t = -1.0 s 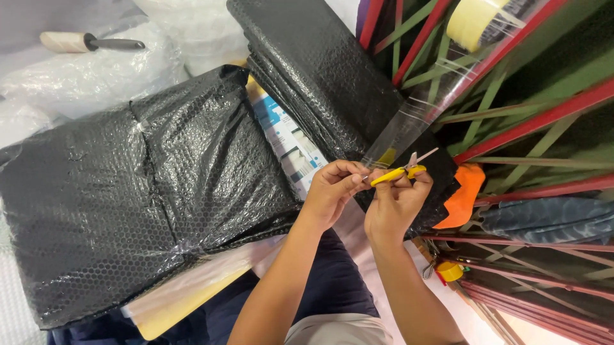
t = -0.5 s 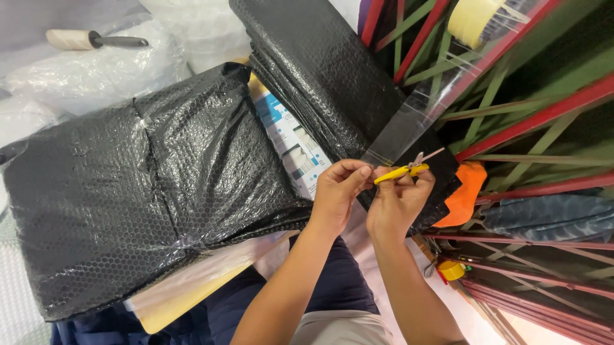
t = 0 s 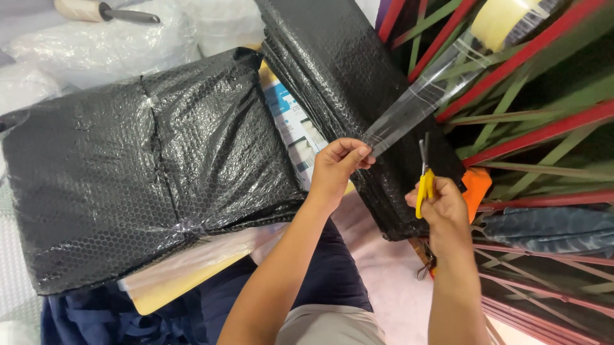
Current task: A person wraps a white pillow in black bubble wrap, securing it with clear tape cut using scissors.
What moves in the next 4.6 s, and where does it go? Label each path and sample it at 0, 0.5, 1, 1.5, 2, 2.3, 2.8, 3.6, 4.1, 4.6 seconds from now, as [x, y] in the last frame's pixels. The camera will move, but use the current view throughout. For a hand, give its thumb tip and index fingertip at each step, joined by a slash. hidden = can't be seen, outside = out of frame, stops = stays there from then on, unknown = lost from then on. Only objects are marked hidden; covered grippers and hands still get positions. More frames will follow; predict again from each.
yellow-handled scissors: [425, 179] [398, 179] [394, 171] [393, 167] [396, 166] [400, 165] [406, 158] [406, 143] [413, 154] [413, 154]
roll of clear tape: [508, 19] [510, 22] [512, 17] [512, 16] [519, 18] [521, 17] [522, 13] [522, 13] hidden hidden
small piece of clear tape: hidden hidden hidden hidden hidden [369, 152] [350, 163] [331, 198] [317, 240] [314, 258]
left hand: [365, 150]/[364, 148] [361, 148]/[361, 144] [362, 146]/[363, 143] [362, 146]/[361, 145] [365, 148]/[364, 145] [367, 150]/[364, 149] [349, 160]/[347, 158] [327, 196]/[324, 195] [314, 239]/[313, 237] [279, 241]/[302, 250]
right hand: [414, 197]/[424, 188] [407, 202]/[405, 195] [403, 192]/[404, 183] [402, 184]/[404, 182] [402, 182]/[405, 184] [408, 183]/[411, 185] [400, 182]/[420, 174] [417, 155]/[423, 145] [317, 238]/[313, 239] [320, 258]/[322, 262]

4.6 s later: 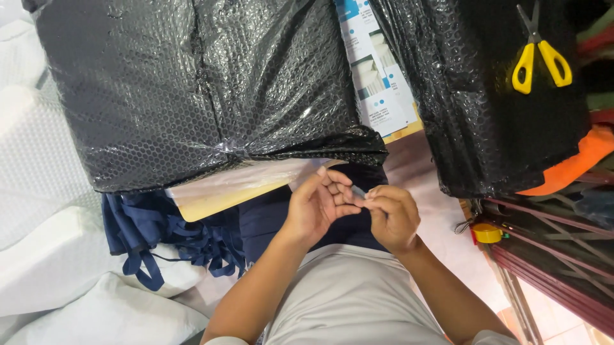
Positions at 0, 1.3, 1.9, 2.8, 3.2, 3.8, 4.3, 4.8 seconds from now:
small piece of clear tape: [358, 193] [364, 125] [351, 127] [344, 126] [345, 129] [340, 131] [339, 129] [341, 136]
left hand: [320, 168]/[345, 181] [350, 138]/[342, 131] [340, 129]/[339, 128] [336, 128]/[332, 127] [336, 126]/[331, 127] [334, 130]/[331, 129] [336, 131]/[329, 123] [343, 143]/[326, 119]
right hand: [366, 194]/[367, 199] [365, 127]/[390, 118] [356, 124]/[380, 115] [364, 121]/[381, 113] [356, 128]/[362, 126] [348, 133]/[351, 123] [344, 133]/[345, 122] [343, 136]/[341, 124]

